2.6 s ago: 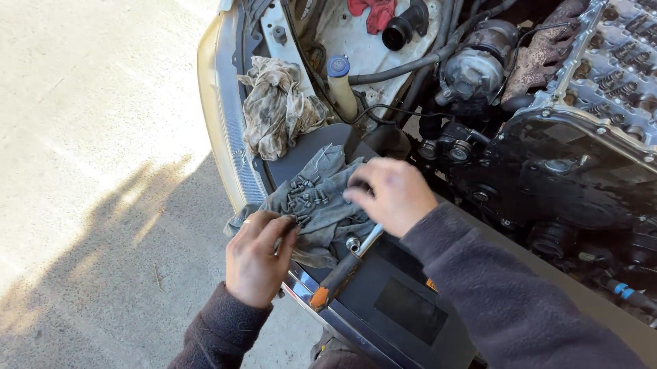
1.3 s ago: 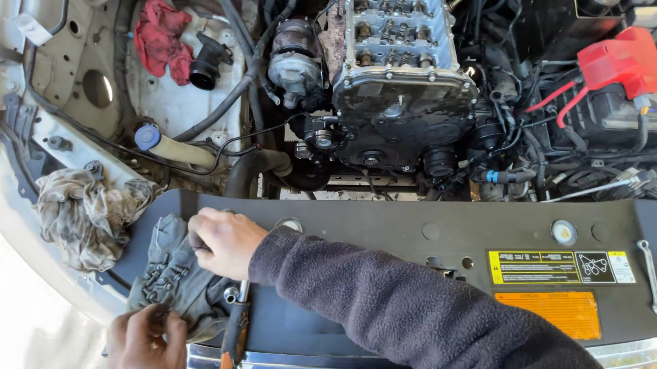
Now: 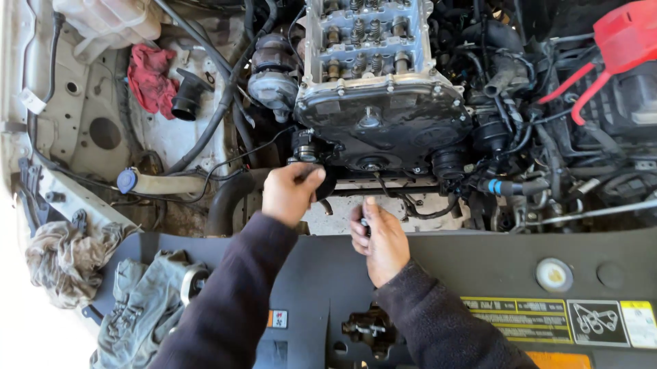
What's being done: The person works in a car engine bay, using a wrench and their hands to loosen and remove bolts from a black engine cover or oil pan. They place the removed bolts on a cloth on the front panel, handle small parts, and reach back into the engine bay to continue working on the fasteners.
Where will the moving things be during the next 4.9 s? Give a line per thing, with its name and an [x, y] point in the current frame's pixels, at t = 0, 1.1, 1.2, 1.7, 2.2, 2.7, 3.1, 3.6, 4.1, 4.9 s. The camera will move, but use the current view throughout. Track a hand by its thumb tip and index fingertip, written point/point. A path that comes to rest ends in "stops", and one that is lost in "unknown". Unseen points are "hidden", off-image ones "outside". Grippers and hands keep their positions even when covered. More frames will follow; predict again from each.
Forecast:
small silver bolt: [364, 222] [378, 223] [379, 224] [379, 224] [379, 223] [378, 222] [373, 210] [366, 209] [364, 206] [355, 204]
left hand: [323, 175]/[319, 175] [321, 140]/[317, 143] [321, 140]/[318, 143] [322, 142]/[316, 141] [326, 140]/[322, 146] [319, 142]/[326, 146] [324, 141]/[325, 146] [321, 139]/[326, 145] stops
right hand: [368, 195]/[354, 218] [382, 202]/[369, 223] [383, 203]/[369, 224] [383, 205]/[371, 222] [384, 204]/[371, 222] [382, 208]/[368, 219] [367, 210]/[366, 214] [364, 215]/[370, 212] [367, 209]/[368, 210] [357, 211]/[357, 207]

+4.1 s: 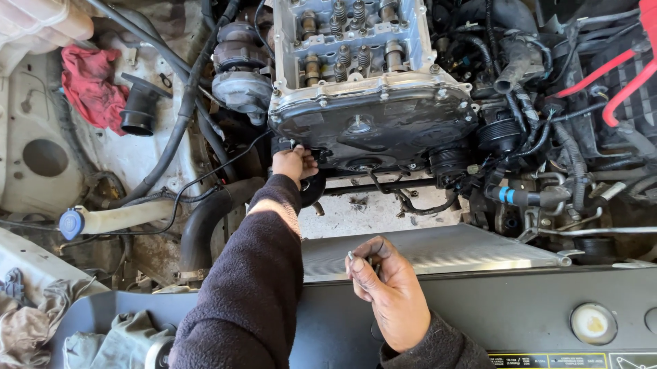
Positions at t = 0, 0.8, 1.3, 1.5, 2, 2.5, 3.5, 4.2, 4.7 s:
small silver bolt: [351, 256] [339, 254] [343, 254] [341, 254] [331, 149] [328, 157] [324, 153] [321, 152] hidden
left hand: [299, 146]/[307, 152] [295, 143]/[306, 147] [296, 143]/[303, 148] [302, 148]/[300, 150] [298, 189]/[295, 192] [288, 254]/[277, 251] stops
right hand: [355, 261]/[356, 260] [342, 264]/[342, 256] [347, 264]/[346, 258] [346, 264]/[344, 257] [334, 154]/[331, 151] [329, 158]/[326, 154] [327, 153]/[321, 153] [324, 156]/[322, 155] [311, 162]/[306, 159]

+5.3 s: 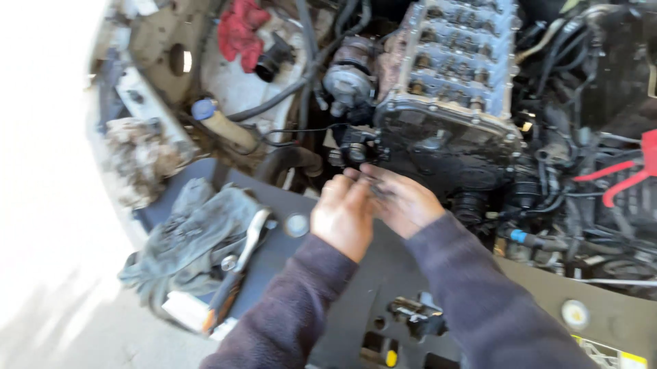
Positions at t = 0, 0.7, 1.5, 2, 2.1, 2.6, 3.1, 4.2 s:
left hand: [369, 198]/[368, 181] [278, 316]/[270, 295] [150, 238]/[145, 230] [132, 235]/[126, 223] [145, 230]/[135, 209] [153, 236]/[147, 222] [139, 236]/[140, 223] [145, 230]/[143, 223]
right hand: [378, 189]/[364, 167] [350, 300]/[338, 286] [173, 237]/[174, 216] [177, 239]/[176, 222] [177, 237]/[173, 219] [185, 241]/[178, 209] [182, 235]/[184, 214] [181, 240]/[190, 223]

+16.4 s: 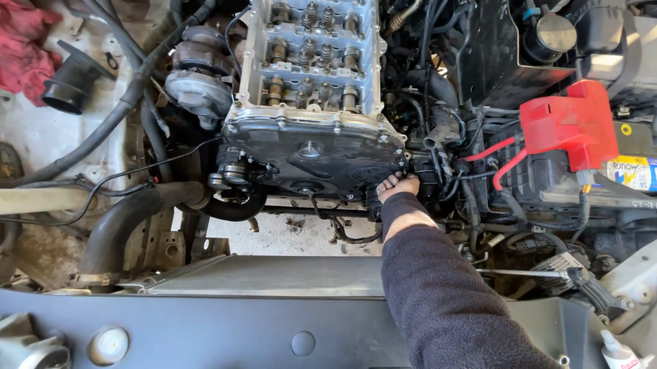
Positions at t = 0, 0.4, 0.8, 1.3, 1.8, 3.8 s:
small silver bolt: hidden outside outside outside hidden [278, 172]
right hand: [409, 177]/[403, 175] [407, 174]/[395, 176] outside outside outside [282, 176]/[280, 174]

